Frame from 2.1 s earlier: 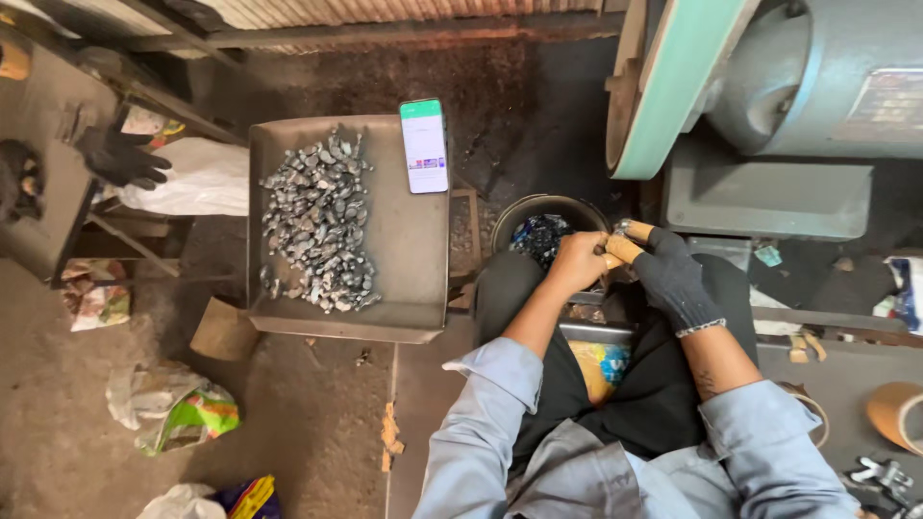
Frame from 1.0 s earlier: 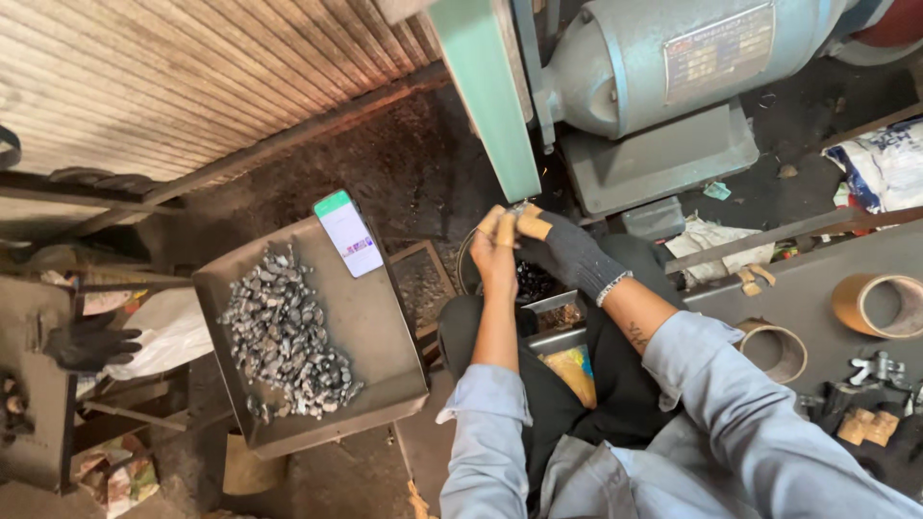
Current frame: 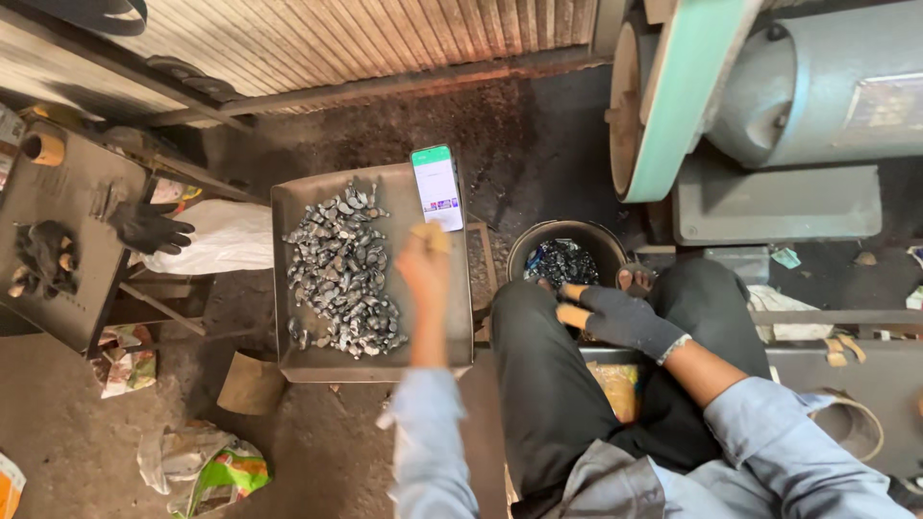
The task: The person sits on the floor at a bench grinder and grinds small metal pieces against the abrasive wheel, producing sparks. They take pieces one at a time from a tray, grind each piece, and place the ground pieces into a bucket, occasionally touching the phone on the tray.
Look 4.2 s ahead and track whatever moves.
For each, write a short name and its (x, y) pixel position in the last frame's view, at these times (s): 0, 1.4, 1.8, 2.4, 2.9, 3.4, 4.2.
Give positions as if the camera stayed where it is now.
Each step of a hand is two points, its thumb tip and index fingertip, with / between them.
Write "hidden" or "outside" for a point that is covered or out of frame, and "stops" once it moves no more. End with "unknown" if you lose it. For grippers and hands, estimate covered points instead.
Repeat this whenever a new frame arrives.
small grey metal piece: hidden (635, 241) (615, 204) (634, 206) (643, 214) (620, 202) hidden
left hand: (440, 231)/(441, 230) (642, 259)/(631, 234) (600, 211)/(596, 192) (635, 235)/(638, 230) (632, 239)/(633, 227) (605, 185)/(602, 177) (402, 241)/(400, 225)
right hand: (567, 314)/(565, 294) (651, 246)/(645, 239) (605, 236)/(596, 212) (639, 214)/(629, 218) (638, 220)/(635, 215) (620, 213)/(605, 197) (586, 308)/(588, 281)

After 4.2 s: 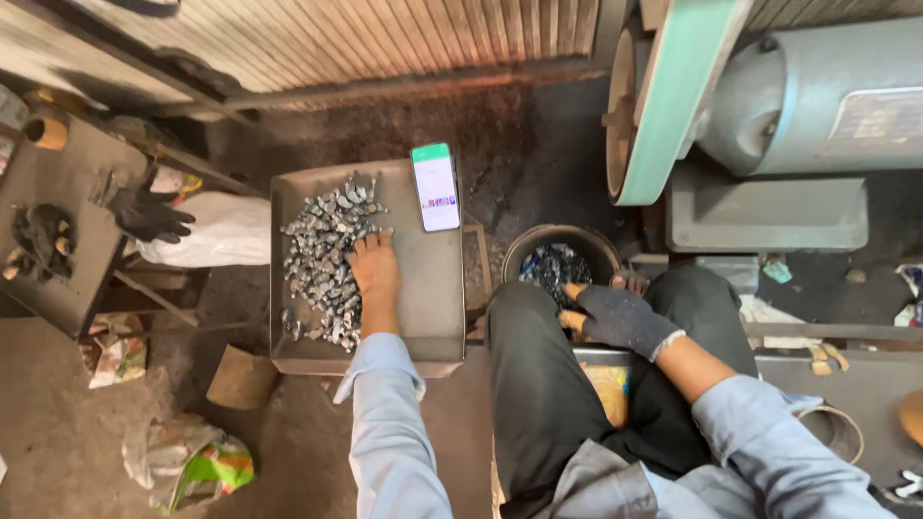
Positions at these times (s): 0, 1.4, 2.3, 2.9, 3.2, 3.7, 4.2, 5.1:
small grey metal piece: hidden hidden (627, 288) (612, 226) (642, 245) (627, 255) (614, 243) (633, 228)
left hand: (387, 246)/(387, 230) (443, 272)/(434, 254) (632, 308)/(637, 298) (606, 223)/(619, 232) (633, 258)/(641, 262) (634, 265)/(625, 241) (614, 268)/(605, 254) (622, 252)/(625, 236)
right hand: (565, 320)/(569, 293) (572, 346)/(567, 318) (633, 295)/(622, 291) (600, 230)/(599, 231) (623, 272)/(612, 240) (642, 247)/(622, 248) (616, 251)/(606, 236) (621, 235)/(621, 231)

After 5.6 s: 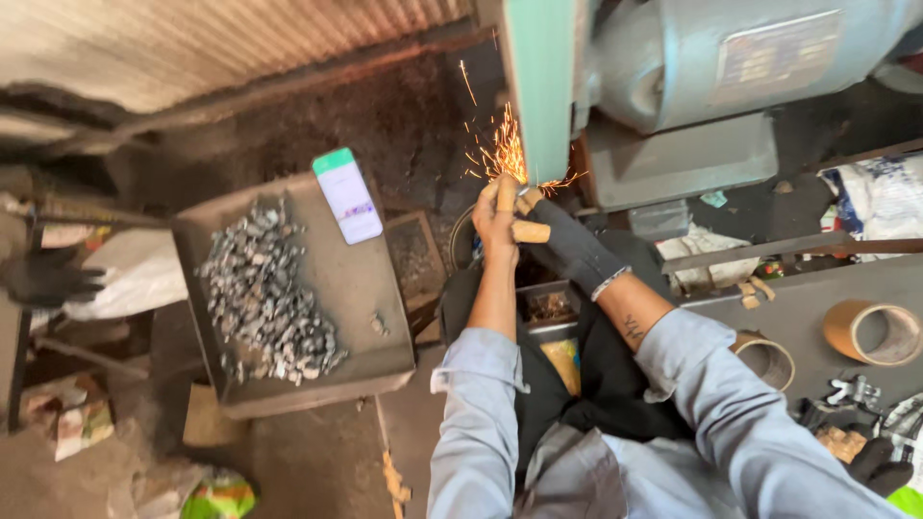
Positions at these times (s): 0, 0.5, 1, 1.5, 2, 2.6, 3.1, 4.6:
small grey metal piece: (378, 323) (460, 292) (553, 257) (557, 273) (570, 251) (537, 193) (550, 244) (549, 197)
left hand: (508, 177)/(505, 166) (384, 312)/(369, 289) (548, 257)/(568, 257) (548, 282)/(551, 274) (561, 276)/(569, 269) (533, 203)/(539, 211) (550, 259)/(535, 232) (542, 213)/(539, 198)
right hand: (513, 229)/(502, 190) (507, 302)/(506, 266) (558, 262)/(547, 249) (568, 289)/(564, 240) (565, 259)/(546, 264) (518, 205)/(520, 208) (553, 242)/(543, 232) (538, 205)/(544, 194)

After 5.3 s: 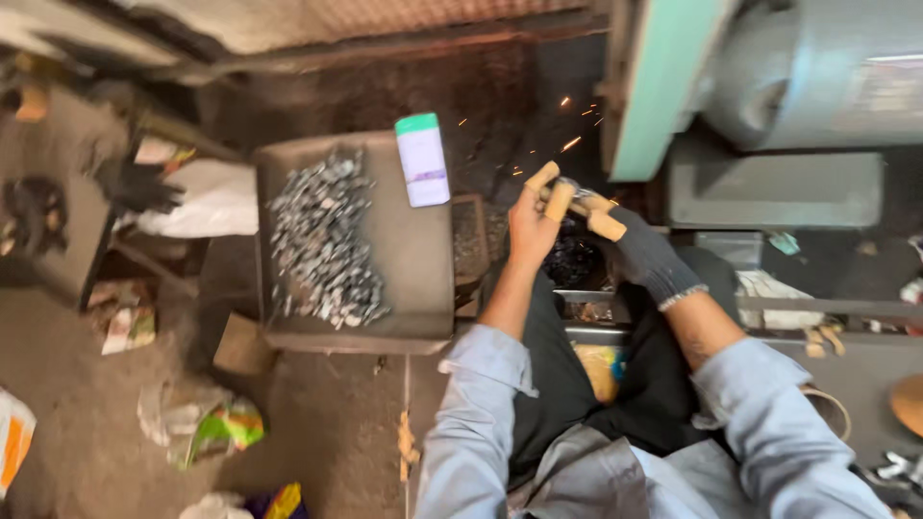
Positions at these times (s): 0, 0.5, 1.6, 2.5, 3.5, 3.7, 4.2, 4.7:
small grey metal piece: hidden hidden (382, 210) (382, 210) (382, 210) (382, 210) (382, 210) (471, 236)
left hand: (563, 191)/(551, 167) (380, 192)/(378, 164) (601, 197)/(611, 199) (579, 193)/(580, 178) (612, 227)/(613, 222) (613, 223)/(611, 210) (584, 176)/(587, 169) (406, 195)/(400, 180)
right hand: (590, 218)/(565, 197) (557, 304)/(561, 282) (586, 220)/(582, 209) (589, 217)/(581, 208) (618, 200)/(619, 197) (609, 213)/(619, 207) (603, 201)/(593, 196) (577, 271)/(588, 244)

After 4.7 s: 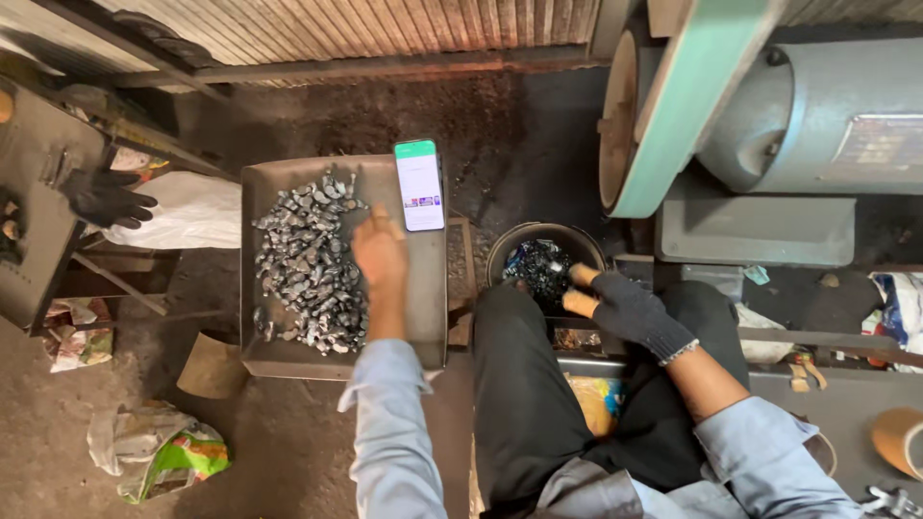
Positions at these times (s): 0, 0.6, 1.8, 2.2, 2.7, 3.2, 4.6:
small grey metal piece: (466, 265) (603, 309) (630, 267) (607, 222) (631, 244) (623, 230) hidden
left hand: (397, 219)/(392, 204) (586, 303)/(593, 295) (607, 281)/(603, 260) (585, 215)/(583, 201) (617, 270)/(620, 258) (606, 250)/(604, 242) (393, 176)/(369, 155)
right hand: (569, 302)/(578, 274) (589, 316)/(588, 285) (614, 274)/(613, 265) (596, 230)/(584, 224) (618, 255)/(607, 258) (606, 240)/(618, 230) (581, 325)/(563, 298)

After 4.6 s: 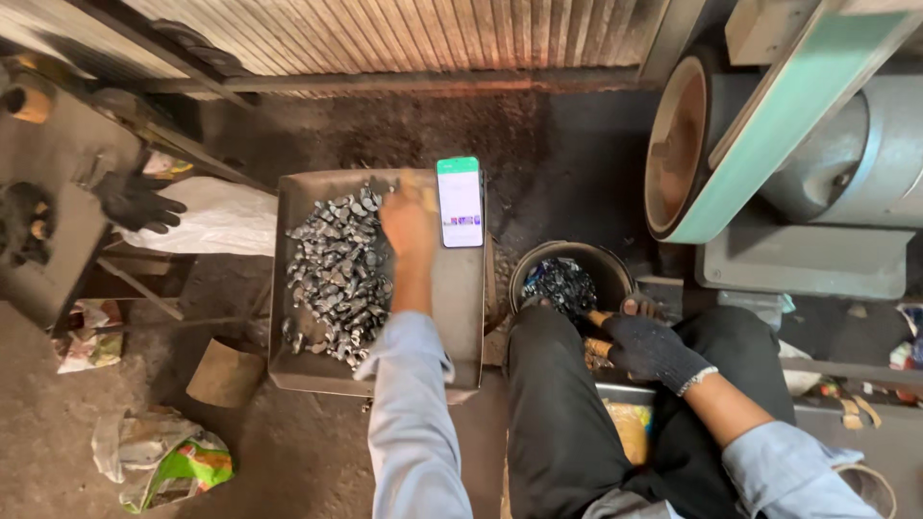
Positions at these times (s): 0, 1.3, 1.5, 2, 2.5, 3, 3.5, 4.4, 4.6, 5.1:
small grey metal piece: hidden (657, 267) (647, 254) (651, 298) (621, 246) (665, 259) (654, 256) (612, 245) hidden hidden
left hand: (426, 190)/(404, 168) (657, 289)/(665, 296) (631, 254)/(644, 247) (637, 315)/(633, 303) (599, 238)/(599, 228) (661, 289)/(661, 277) (657, 272)/(650, 261) (583, 245)/(570, 221) (441, 236)/(427, 213) (538, 284)/(519, 254)
right hand: (614, 348)/(595, 319) (654, 295)/(641, 283) (629, 262)/(628, 256) (662, 312)/(664, 297) (613, 271)/(607, 257) (667, 279)/(652, 279) (650, 262)/(654, 258) (620, 275)/(616, 246) (600, 319)/(608, 287) (592, 326)/(587, 299)

